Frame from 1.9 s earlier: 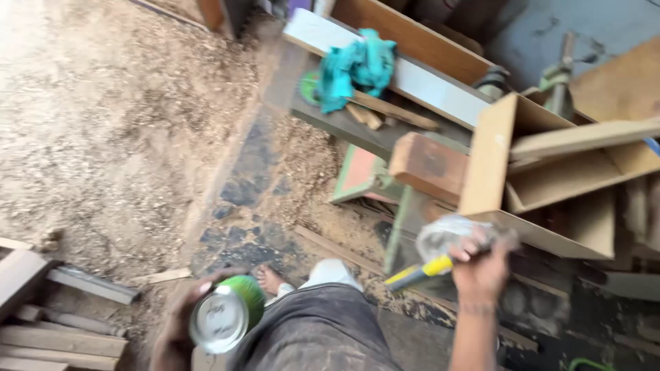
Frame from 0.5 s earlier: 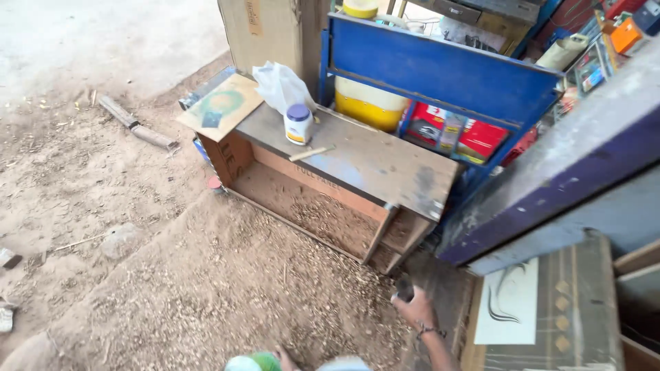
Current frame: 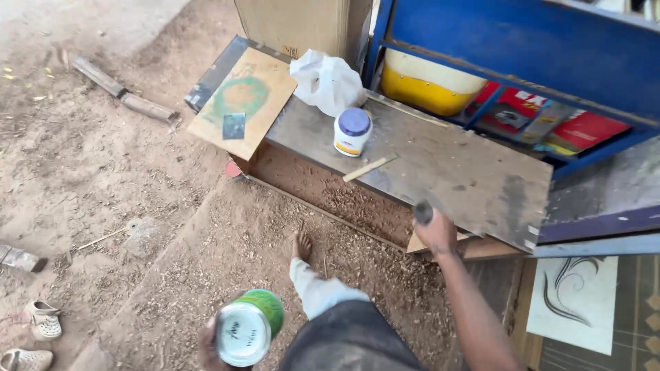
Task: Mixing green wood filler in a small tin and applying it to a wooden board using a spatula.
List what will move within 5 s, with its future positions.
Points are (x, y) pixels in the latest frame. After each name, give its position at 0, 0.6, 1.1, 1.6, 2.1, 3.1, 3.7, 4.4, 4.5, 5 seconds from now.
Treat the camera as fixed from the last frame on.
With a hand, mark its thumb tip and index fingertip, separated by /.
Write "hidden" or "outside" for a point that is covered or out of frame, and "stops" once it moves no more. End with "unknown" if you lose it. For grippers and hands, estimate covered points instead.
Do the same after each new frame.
small green tin: (251, 326) (212, 184) (329, 99) (331, 93) (331, 97) (327, 97) (327, 87) (339, 79) stops
round metal tin lid: (242, 334) (201, 208) (341, 149) (342, 143) (336, 148) (328, 150) (329, 138) (315, 123) (313, 120) (288, 129)
yellow-handled putty knife: (425, 218) (426, 203) (342, 183) (336, 143) (339, 136) (349, 127) (329, 189) (406, 171) (404, 173) (401, 155)
left hand: (223, 346)/(252, 321) (177, 203)/(201, 202) (339, 125)/(338, 123) (333, 150)/(350, 122) (337, 149)/(347, 130) (331, 150)/(349, 131) (341, 142)/(350, 125) (335, 104)/(338, 98) (323, 99)/(329, 98) (287, 100)/(311, 113)
right hand: (413, 218)/(424, 212) (417, 187)/(436, 190) (356, 180)/(363, 186) (349, 149)/(356, 158) (342, 151)/(356, 158) (339, 151)/(358, 155) (333, 192)/(356, 197) (413, 178)/(441, 180) (413, 181)/(439, 180) (394, 190)/(398, 192)

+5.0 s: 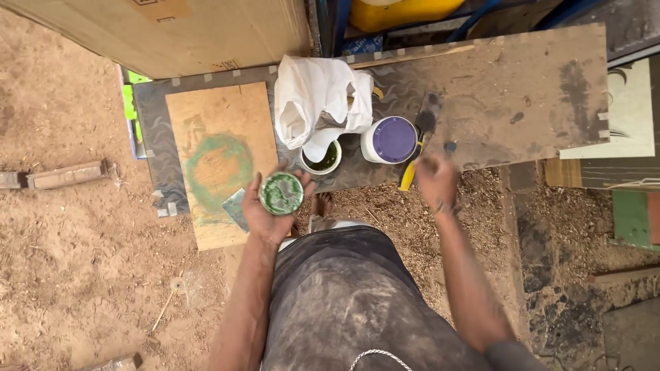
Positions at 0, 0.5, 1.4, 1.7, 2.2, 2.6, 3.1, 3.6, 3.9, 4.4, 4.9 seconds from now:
small green tin: (321, 156) (321, 156) (332, 149) (335, 151) (332, 154) (319, 189) (180, 252) (21, 265) outside (10, 181) (57, 111)
round metal tin lid: (280, 194) (323, 208) (339, 172) stops
flat wooden stirring stick: (421, 149) (421, 149) (421, 149) (419, 161) (426, 172) (449, 189) (429, 204) (252, 210) (221, 207) (183, 192) (177, 194)
left hand: (257, 173)/(287, 162) (304, 177)/(329, 187) (321, 175)/(287, 138) (325, 176)/(287, 137) (328, 173)/(299, 139) (321, 201)/(281, 167) (253, 237)/(200, 219) (180, 238)/(120, 224) (157, 234)/(99, 218) (169, 177)/(113, 150) (195, 141)/(156, 97)
right hand: (414, 160)/(417, 157) (321, 229)/(336, 168) (410, 155)/(413, 154) (408, 152)/(417, 149) (414, 172)/(423, 164) (432, 197)/(440, 189) (420, 201)/(433, 196) (318, 218)/(323, 205) (305, 213)/(312, 198) (297, 186)/(310, 184) (294, 209)/(300, 205)

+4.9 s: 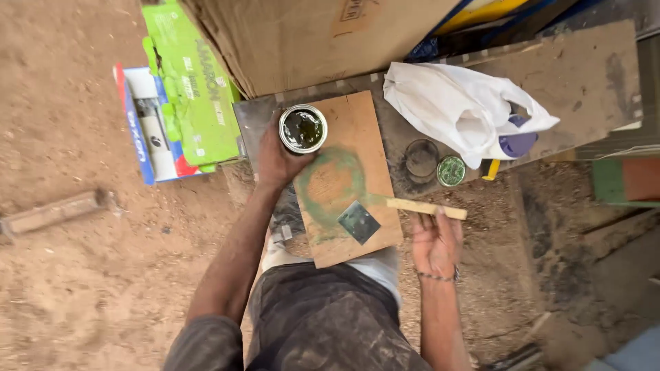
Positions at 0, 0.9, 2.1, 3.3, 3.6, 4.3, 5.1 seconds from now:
small green tin: (302, 130) (308, 138) (314, 137) stops
flat wooden stirring stick: (415, 206) (321, 126) (337, 141) (322, 131) (320, 146) (333, 130) (329, 135)
left hand: (318, 154)/(280, 110) (319, 158)/(281, 120) (322, 157)/(287, 120) stops
right hand: (440, 214)/(442, 210) (322, 130)/(328, 122) (337, 145)/(332, 141) (314, 131)/(317, 130) (319, 152)/(318, 150) (332, 137)/(332, 134) (323, 139)/(323, 133)

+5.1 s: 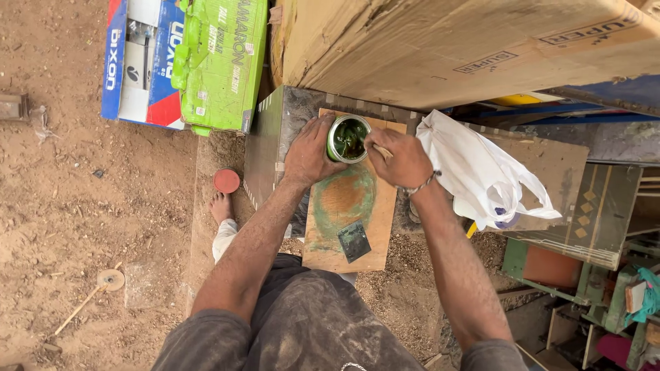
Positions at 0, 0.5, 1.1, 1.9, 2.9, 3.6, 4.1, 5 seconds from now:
flat wooden stirring stick: (375, 147) (376, 144) (383, 157) (373, 154) (379, 144) (379, 133) (370, 132) (376, 144)
right hand: (366, 148)/(369, 142) (370, 145)/(375, 141) (373, 158)/(371, 153) (362, 149)/(363, 146) (371, 141)/(377, 142) (369, 131)/(374, 132) (362, 130)/(369, 131) (369, 136)/(375, 139)

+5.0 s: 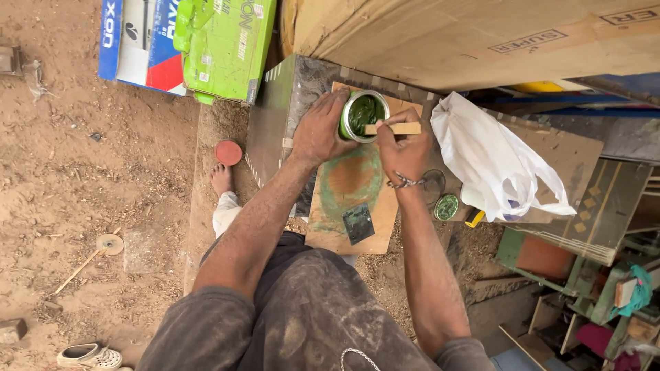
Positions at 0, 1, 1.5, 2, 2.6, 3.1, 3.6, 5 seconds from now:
flat wooden stirring stick: (391, 129) (399, 127) (393, 130) (385, 128) (402, 113) (408, 120) (393, 130) (382, 119)
right hand: (384, 120)/(390, 124) (390, 116)/(395, 120) (387, 121)/(390, 124) (380, 117)/(384, 121) (394, 109)/(398, 110) (399, 109)/(402, 111) (387, 116)/(392, 120) (379, 114)/(382, 117)

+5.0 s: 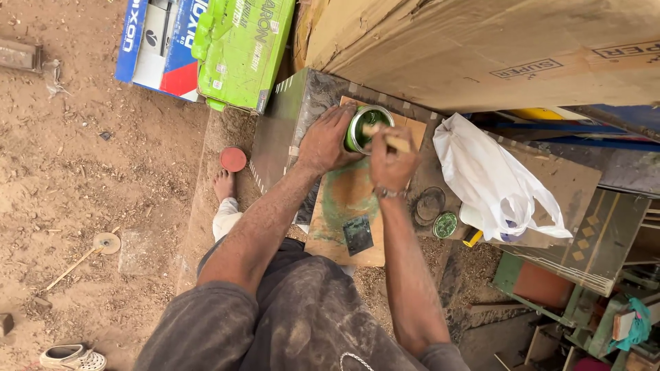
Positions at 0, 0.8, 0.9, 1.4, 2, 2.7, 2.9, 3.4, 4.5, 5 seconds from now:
flat wooden stirring stick: (386, 137) (391, 145) (399, 137) (410, 145) (393, 151) (395, 165) (402, 143) (410, 145) (388, 164) (405, 145)
right hand: (383, 132)/(386, 134) (386, 135)/(391, 140) (391, 132)/(395, 137) (401, 138)/(406, 142) (389, 145)/(389, 150) (393, 152)/(396, 157) (395, 140)/(399, 144) (407, 139)/(410, 144) (389, 150)/(393, 157) (398, 140)/(403, 146)

